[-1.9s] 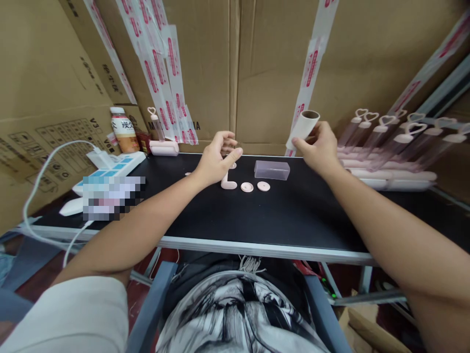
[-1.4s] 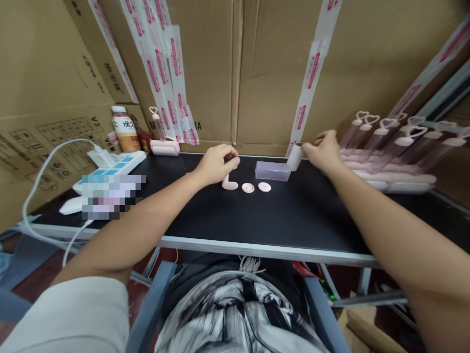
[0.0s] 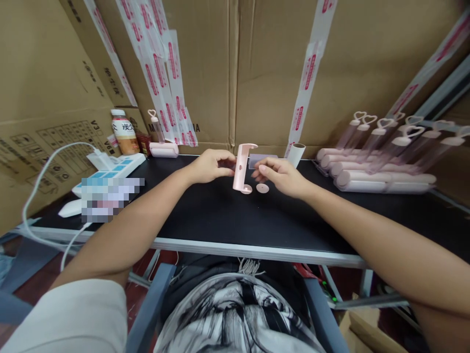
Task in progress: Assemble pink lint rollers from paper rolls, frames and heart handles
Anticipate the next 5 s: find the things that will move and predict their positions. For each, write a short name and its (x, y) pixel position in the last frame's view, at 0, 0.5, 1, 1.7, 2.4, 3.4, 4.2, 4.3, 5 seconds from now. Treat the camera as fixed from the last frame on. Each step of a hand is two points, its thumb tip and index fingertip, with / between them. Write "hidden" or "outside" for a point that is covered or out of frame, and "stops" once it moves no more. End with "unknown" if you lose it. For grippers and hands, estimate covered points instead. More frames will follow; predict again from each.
pink roller frame: (242, 167) (261, 176) (259, 188) (260, 184) (258, 180) (255, 183) (258, 169) (258, 172) (255, 173)
translucent handle tube: hidden (245, 177) (243, 185) (245, 184) (244, 181) (240, 183) (242, 193) (243, 193) (243, 188)
left hand: (236, 175)/(237, 167) (257, 185)/(262, 154) (257, 196)/(253, 183) (258, 196)/(250, 177) (257, 198)/(249, 175) (256, 200)/(242, 187) (248, 206)/(245, 198) (249, 205)/(246, 198) (250, 200)/(253, 188)
right hand: (257, 167)/(254, 170) (261, 174)/(251, 171) (258, 187)/(247, 190) (257, 184)/(251, 190) (256, 181)/(245, 184) (249, 187)/(249, 196) (263, 168)/(260, 170) (262, 168)/(258, 169) (260, 186)/(259, 182)

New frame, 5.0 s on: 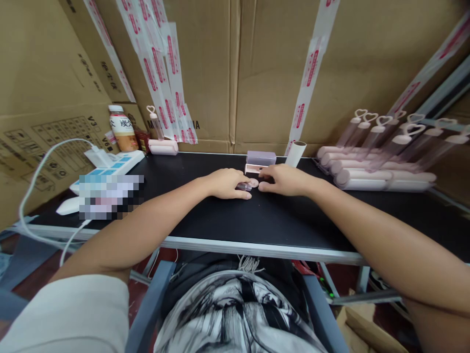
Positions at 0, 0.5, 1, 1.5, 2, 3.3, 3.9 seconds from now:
round pink end cap: (253, 182) (253, 182) (253, 182) (253, 182) (255, 185) (255, 171) (255, 171)
round pink end cap: (262, 185) (262, 181) (262, 178) hidden hidden (266, 176) hidden
left hand: (250, 198)/(253, 186) (249, 197)/(250, 186) (249, 195)/(251, 184) (248, 195)/(253, 184) (248, 195)/(251, 186) (248, 194)/(248, 185) (241, 189)/(244, 183)
right hand: (261, 184)/(259, 180) (266, 175)/(263, 177) (261, 176)/(257, 171) (258, 178)/(252, 170) (256, 182)/(254, 185) (264, 168)/(258, 167) (266, 173)/(255, 173)

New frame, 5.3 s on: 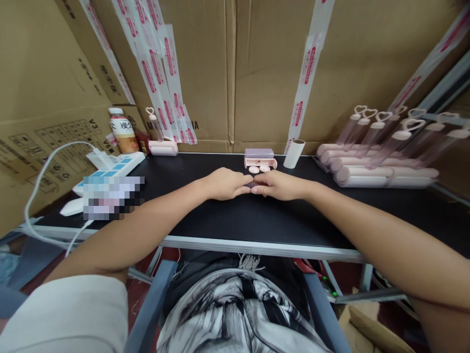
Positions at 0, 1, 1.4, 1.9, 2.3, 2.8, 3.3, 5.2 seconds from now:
translucent handle tube: (250, 183) (279, 143) (293, 131) (302, 161) (295, 156) (285, 154) (280, 151) (280, 151)
pink heart handle cap: hidden (219, 164) (225, 167) (224, 171) (224, 172) (224, 174) (231, 181) (282, 164)
left hand: (250, 191)/(246, 186) (229, 160)/(226, 169) (228, 172)/(226, 167) (229, 174)/(227, 175) (229, 177)/(228, 176) (229, 179)/(228, 176) (235, 185)/(231, 183) (183, 135)/(166, 138)
right hand: (251, 191)/(257, 193) (278, 154)/(275, 149) (298, 141)/(303, 131) (300, 160)/(302, 148) (292, 157)/(295, 150) (281, 156)/(284, 145) (289, 146)/(291, 137) (293, 146)/(295, 148)

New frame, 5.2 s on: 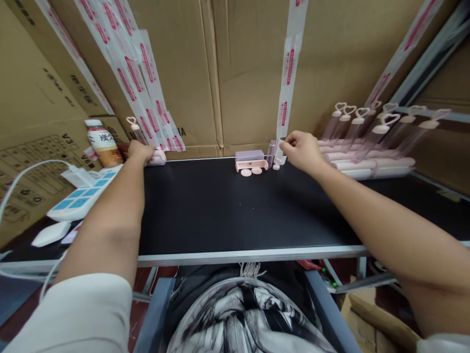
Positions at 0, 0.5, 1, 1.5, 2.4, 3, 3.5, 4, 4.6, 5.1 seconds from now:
pink roller frame with heart handle: (142, 140) (182, 112) (126, 134) (152, 141) (224, 194) (216, 198) (211, 201) stops
white paper roll: (156, 159) (208, 143) (156, 137) (183, 157) (236, 191) (230, 198) (238, 193) stops
translucent purple roller cover: (156, 159) (210, 143) (208, 153) (199, 170) (209, 162) stops
small dark red box: (127, 158) (127, 158) (127, 158) (127, 158) (127, 158) (127, 158) (140, 157) hidden hidden (132, 158)
left hand: (170, 144)/(152, 148) (209, 120)/(196, 127) (155, 113)/(159, 130) (189, 131)/(188, 146) (246, 184)/(245, 168) (245, 187)/(231, 189) (170, 158)/(158, 150) (166, 148)/(142, 146) (159, 151)/(139, 148) unknown
right hand: (283, 146)/(285, 149) (221, 162)/(224, 151) (215, 160)/(215, 148) (205, 169)/(207, 158) (229, 197)/(231, 182) (221, 208)/(222, 195) (228, 199)/(231, 187) stops

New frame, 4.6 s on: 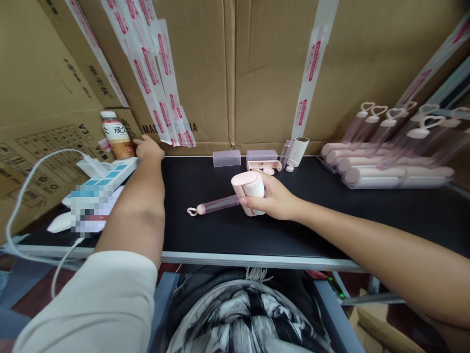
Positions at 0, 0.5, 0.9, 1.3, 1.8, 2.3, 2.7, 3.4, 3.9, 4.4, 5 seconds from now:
pink roller frame with heart handle: (224, 203) (225, 201) (232, 196) (229, 195) (228, 193) hidden hidden (176, 184) stops
white paper roll: (253, 194) (254, 192) (260, 195) (253, 190) (255, 185) (264, 174) (256, 183) (254, 184) (254, 186) (261, 178) (252, 186)
round pink end cap: hidden hidden hidden hidden (265, 175) (274, 160) (258, 171) (245, 182) (243, 188) (234, 189) (235, 202)
right hand: (239, 203)/(243, 189) (240, 201)/(243, 187) (242, 193)/(244, 178) (237, 191)/(242, 188) (239, 189)/(241, 175) (248, 176)/(253, 168) (242, 189)/(250, 182) (244, 198)/(242, 178) (247, 198)/(246, 182) (251, 176)/(254, 164) (245, 196)/(243, 183)

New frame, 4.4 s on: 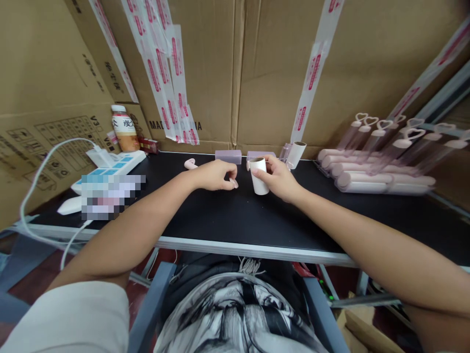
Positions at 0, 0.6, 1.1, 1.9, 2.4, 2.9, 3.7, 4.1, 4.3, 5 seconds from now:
white paper roll: (259, 176) (251, 183) (252, 178) (239, 162) (240, 159) (234, 161) (205, 154) stops
round pink end cap: (234, 182) (234, 192) stops
round pink end cap: hidden hidden hidden (252, 174) (253, 172) (250, 189) (248, 191) (242, 188) stops
left hand: (235, 188)/(232, 182) (248, 180)/(247, 168) (245, 172)/(245, 166) (227, 144)/(229, 149) (228, 141)/(228, 145) (226, 140)/(223, 143) (207, 146)/(202, 139) (208, 152)/(208, 143) (208, 151)/(208, 143) (193, 169)/(181, 167)
right hand: (249, 173)/(253, 163) (243, 192)/(242, 180) (245, 183)/(245, 169) (251, 176)/(247, 164) (252, 174)/(253, 157) (253, 186)/(245, 170) (248, 189)/(242, 180) (243, 190)/(241, 182) (243, 196)/(239, 186) (245, 195)/(238, 189)

